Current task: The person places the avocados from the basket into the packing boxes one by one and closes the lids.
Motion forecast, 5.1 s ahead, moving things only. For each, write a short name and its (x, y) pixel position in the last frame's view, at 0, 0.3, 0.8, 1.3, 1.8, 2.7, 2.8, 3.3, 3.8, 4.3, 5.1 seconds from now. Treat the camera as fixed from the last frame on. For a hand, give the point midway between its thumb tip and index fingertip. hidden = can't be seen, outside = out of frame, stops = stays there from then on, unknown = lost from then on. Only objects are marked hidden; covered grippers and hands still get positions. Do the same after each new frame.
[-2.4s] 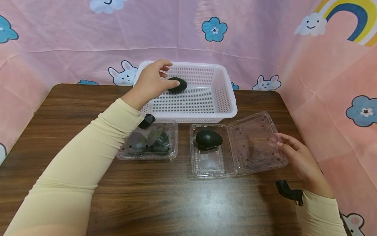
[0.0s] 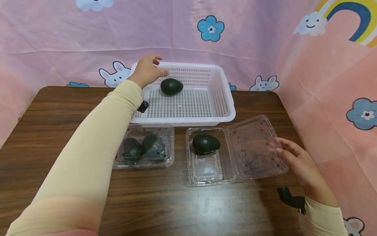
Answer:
dark green avocado: (171, 87) (171, 87) (171, 87) (171, 87) (174, 86) (175, 88) (175, 88) (176, 91) (175, 92) (178, 88) (181, 82)
left hand: (160, 65) (158, 69) (162, 77) (165, 80) (168, 82) (169, 87) (169, 88) (170, 90) (170, 89) (172, 85) (174, 79)

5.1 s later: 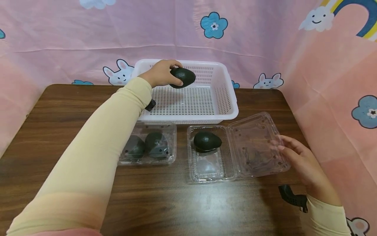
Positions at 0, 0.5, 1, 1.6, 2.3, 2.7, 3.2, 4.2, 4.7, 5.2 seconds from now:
dark green avocado: (183, 77) (182, 76) (183, 78) (188, 90) (199, 116) (203, 128) (207, 144) (210, 159) (212, 162) (214, 162)
left hand: (176, 75) (175, 74) (176, 78) (182, 90) (193, 115) (197, 128) (201, 143) (204, 158) (206, 161) (208, 161)

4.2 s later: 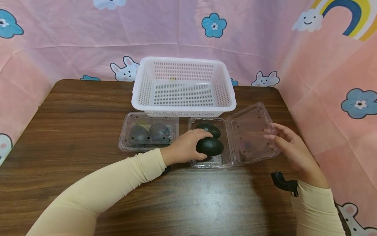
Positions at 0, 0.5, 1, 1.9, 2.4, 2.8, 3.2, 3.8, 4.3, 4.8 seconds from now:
left hand: (204, 147) (206, 149) (208, 150) (208, 151) (207, 151) (204, 150) (200, 138) (193, 128) (191, 124) (191, 123)
right hand: (262, 130) (262, 130) (261, 130) (263, 133) (264, 138) (264, 138) (265, 137) (264, 137) (263, 140) (263, 140)

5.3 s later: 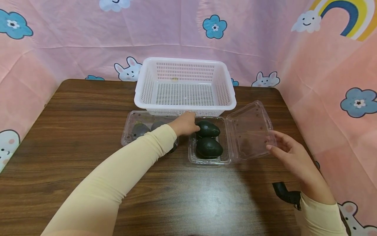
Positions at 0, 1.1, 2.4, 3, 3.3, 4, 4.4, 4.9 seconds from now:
dark green avocado: (209, 148) (217, 154) (223, 156) (224, 155) (226, 155) (228, 152) (229, 151) (231, 149)
left hand: (192, 121) (192, 132) (191, 133) (191, 134) (192, 135) (194, 136) stops
right hand: (262, 137) (262, 133) (257, 136) (253, 138) (251, 138) (246, 142) (244, 144) (242, 147)

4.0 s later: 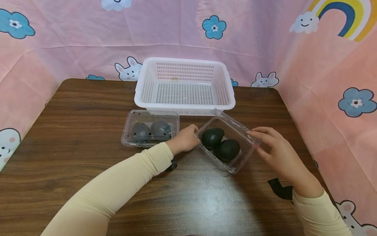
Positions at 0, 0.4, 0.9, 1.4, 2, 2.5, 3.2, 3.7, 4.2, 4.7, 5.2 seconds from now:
dark green avocado: (227, 150) (228, 149) (230, 148) (231, 146) (231, 146) (231, 146) (231, 146) (231, 146) (231, 146) (231, 146) (233, 143)
right hand: (245, 140) (243, 142) (241, 146) (239, 149) (237, 151) (237, 153) (237, 155) (241, 154) (248, 148) (249, 149) (244, 155)

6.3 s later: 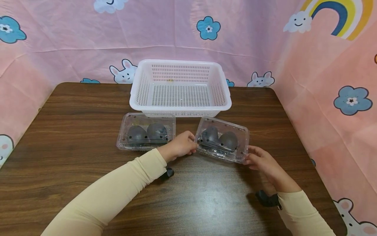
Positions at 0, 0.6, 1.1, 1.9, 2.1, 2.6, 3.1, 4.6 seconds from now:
dark green avocado: (228, 142) (226, 139) (224, 138) (222, 135) stops
clear plastic clamshell box: (221, 140) (220, 139) (218, 137) (216, 135) (216, 134) stops
right hand: (240, 152) (238, 147) (237, 144) (234, 141) stops

